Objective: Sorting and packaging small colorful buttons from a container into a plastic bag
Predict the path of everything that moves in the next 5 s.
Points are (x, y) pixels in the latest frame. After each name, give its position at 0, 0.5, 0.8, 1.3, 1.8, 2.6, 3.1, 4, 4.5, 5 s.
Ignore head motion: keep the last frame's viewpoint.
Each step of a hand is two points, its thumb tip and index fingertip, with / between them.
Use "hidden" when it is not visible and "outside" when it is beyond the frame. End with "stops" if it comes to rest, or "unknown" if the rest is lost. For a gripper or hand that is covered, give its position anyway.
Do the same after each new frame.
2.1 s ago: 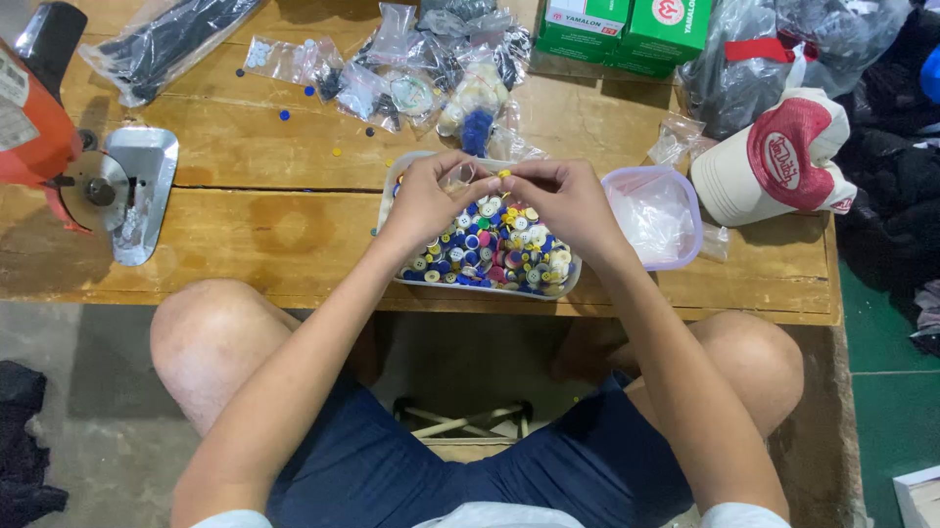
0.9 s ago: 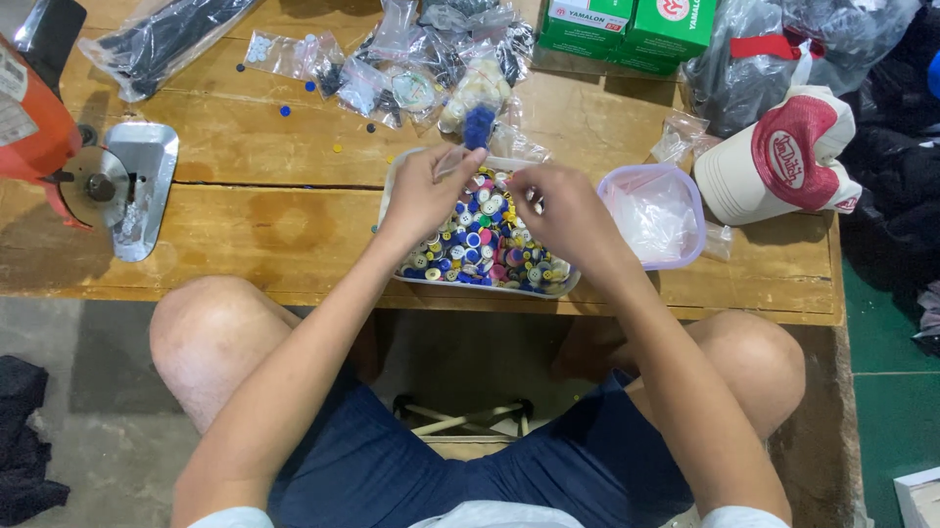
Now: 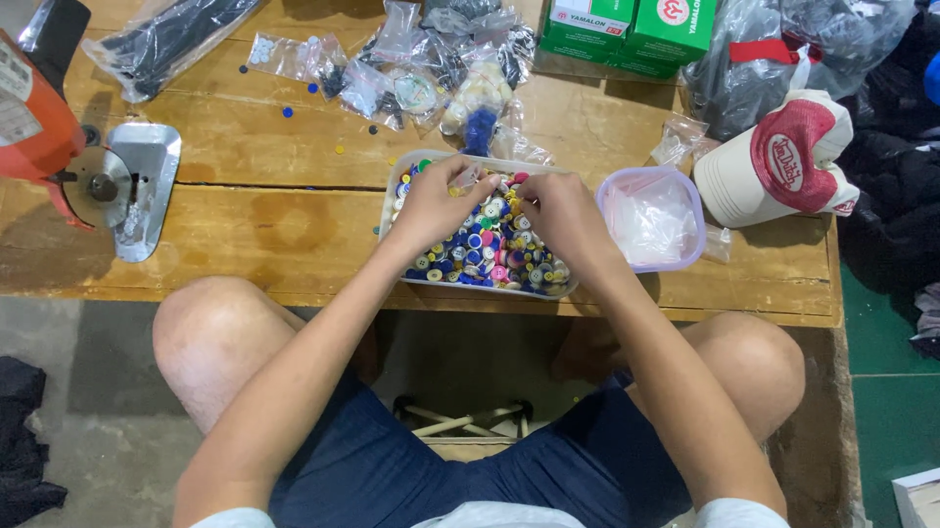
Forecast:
small yellow button: hidden hidden hidden hidden hidden (507, 174) (505, 167) (505, 167) (512, 156) (482, 188)
left hand: (496, 180)/(488, 181) (499, 183)/(490, 183) (501, 186)/(490, 185) (500, 190)/(492, 189) (499, 192)/(494, 188) (494, 171)/(497, 167) (497, 165)/(498, 155) (500, 165)/(503, 158) (508, 170)/(503, 161) (513, 199)/(504, 183)
right hand: (525, 206)/(518, 197) (520, 206)/(512, 189) (518, 207)/(513, 193) (514, 206)/(515, 200) (509, 197)/(509, 193) (503, 180)/(497, 166) (505, 172)/(502, 156) (504, 172)/(501, 156) (511, 161)/(508, 144) (491, 187)/(477, 176)

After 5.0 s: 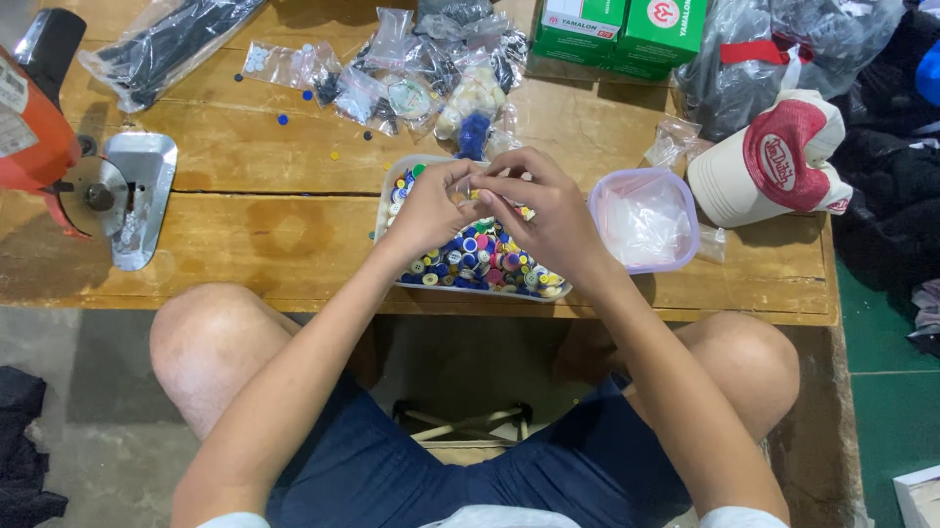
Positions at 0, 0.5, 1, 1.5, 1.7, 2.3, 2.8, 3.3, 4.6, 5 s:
small clear plastic bag of yellow buttons: (466, 191) (478, 191) (445, 136) (452, 149) (453, 147) (454, 152) (459, 147) (466, 172) (433, 148) (441, 142)
left hand: (506, 203)/(497, 186) (513, 208)/(507, 177) (455, 135)/(459, 140) (433, 129)/(444, 127) (454, 137)/(459, 140) (468, 145)/(458, 146) (470, 151)/(457, 151) (496, 169)/(489, 177) (469, 164)/(428, 128) (454, 158)/(425, 126)
right hand: (483, 191)/(469, 181) (495, 178)/(495, 175) (503, 221)/(500, 208) (516, 206)/(513, 199) (525, 211)/(524, 192) (507, 233)/(509, 224) (503, 221)/(509, 213) (496, 210)/(491, 204) (480, 220)/(479, 219) (468, 246)/(457, 242)

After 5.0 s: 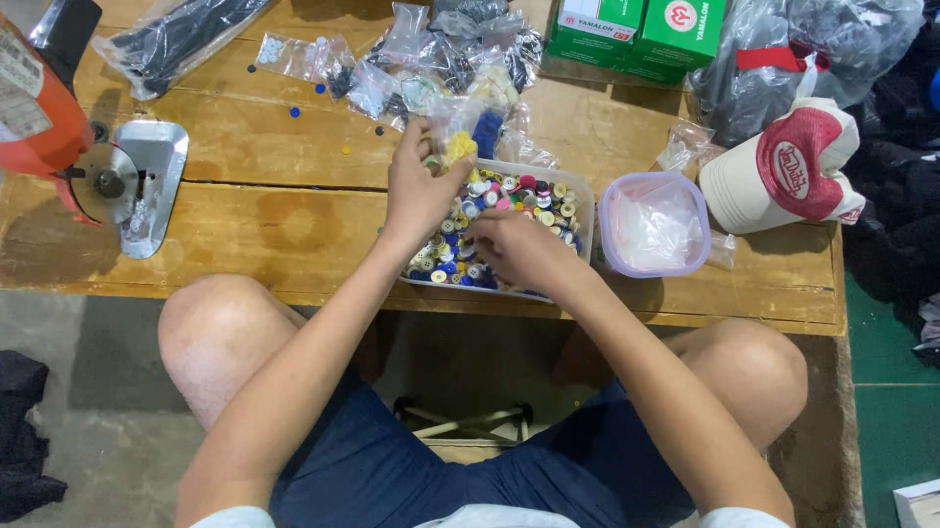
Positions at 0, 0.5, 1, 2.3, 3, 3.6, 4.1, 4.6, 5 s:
small clear plastic bag of yellow buttons: (455, 139) (452, 139) (453, 140) (498, 180) (441, 140) (461, 149) (473, 166) stops
left hand: (468, 156)/(440, 123) (460, 155)/(440, 127) (464, 156)/(444, 127) (506, 201)/(504, 161) (461, 123)/(448, 115) (491, 145)/(469, 140) (501, 178)/(499, 170) (499, 176)/(501, 158) (496, 170)/(502, 174)
right hand: (478, 245)/(468, 240) (465, 247)/(465, 239) (470, 231)/(467, 230) (523, 172)/(521, 162) (521, 241)/(510, 222) (507, 221)/(502, 219) (507, 182)/(502, 170) (510, 178)/(505, 167) (511, 174)/(508, 165)

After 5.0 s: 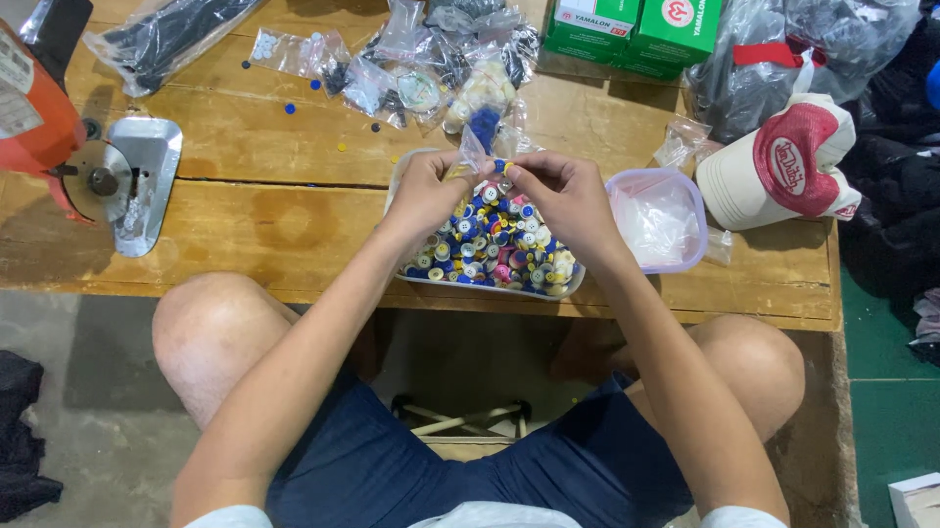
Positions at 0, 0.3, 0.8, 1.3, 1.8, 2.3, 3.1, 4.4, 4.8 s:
small clear plastic bag of yellow buttons: (468, 160) (467, 163) (473, 184) (411, 126) (435, 136) (461, 133) (486, 169) (468, 141) (477, 175)
small yellow button: (507, 167) (513, 161) (489, 179) hidden hidden hidden hidden hidden hidden
left hand: (493, 168)/(498, 171) (492, 179)/(491, 156) (497, 192)/(499, 178) (439, 112)/(420, 110) (457, 119)/(439, 112) (496, 91)/(484, 121) (502, 183)/(516, 153) (477, 164)/(484, 132) (485, 200)/(485, 158)
right hand: (508, 171)/(505, 162) (518, 165)/(514, 158) (496, 175)/(497, 168) (457, 232)/(441, 200) (477, 250)/(471, 243) (511, 214)/(504, 218) (519, 255)/(516, 241) (526, 222)/(528, 206) (522, 223)/(516, 199)

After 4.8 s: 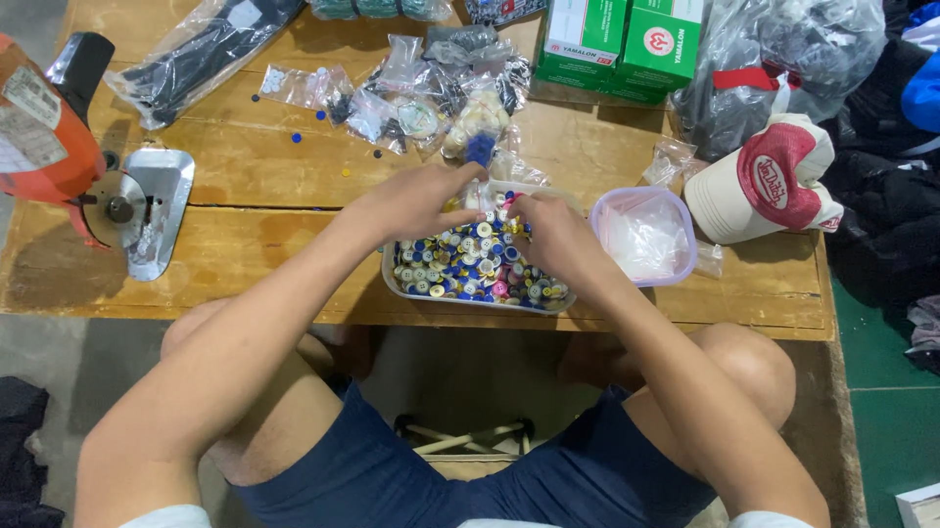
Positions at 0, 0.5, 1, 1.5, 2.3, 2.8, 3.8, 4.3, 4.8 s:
small clear plastic bag of yellow buttons: (474, 194) (472, 193) (473, 197) (477, 198) (475, 182) (477, 182) (455, 173) (428, 226) (471, 228)
left hand: (483, 217)/(482, 178) (479, 216)/(480, 182) (479, 217)/(481, 182) (484, 221)/(484, 186) (489, 204)/(498, 167) (488, 206)/(500, 165) (476, 168)/(482, 152) (450, 207)/(441, 206) (485, 214)/(499, 204)
right hand: (519, 239)/(513, 216) (515, 244)/(514, 241) (511, 246)/(504, 227) (504, 228)/(499, 223) (504, 187)/(501, 175) (509, 182)/(507, 172) (513, 173)/(503, 162) (479, 246)/(475, 226) (518, 247)/(515, 236)

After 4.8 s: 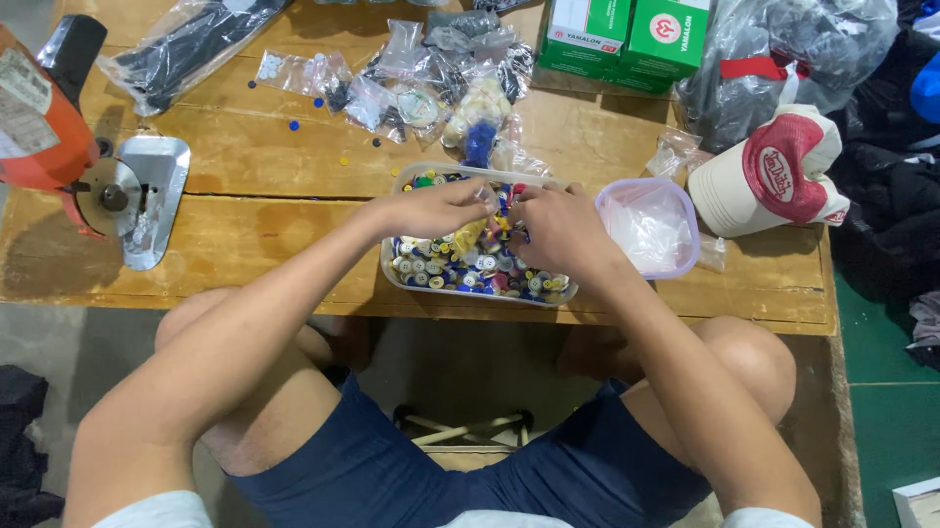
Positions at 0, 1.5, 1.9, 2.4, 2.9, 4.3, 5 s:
small clear plastic bag of yellow buttons: (470, 220) (472, 191) (472, 196) (489, 177) (490, 184) (478, 170) (456, 147)
left hand: (484, 206)/(499, 196) (477, 206)/(468, 204) (476, 214)/(465, 202) (487, 201)/(484, 171) (492, 207)/(489, 172) (493, 195)/(485, 158) (475, 165)/(468, 140)
right hand: (517, 240)/(514, 229) (500, 238)/(499, 230) (501, 225)/(498, 225) (513, 173)/(509, 154) (508, 180)/(502, 159) (517, 165)/(509, 157) (497, 219)/(493, 210)

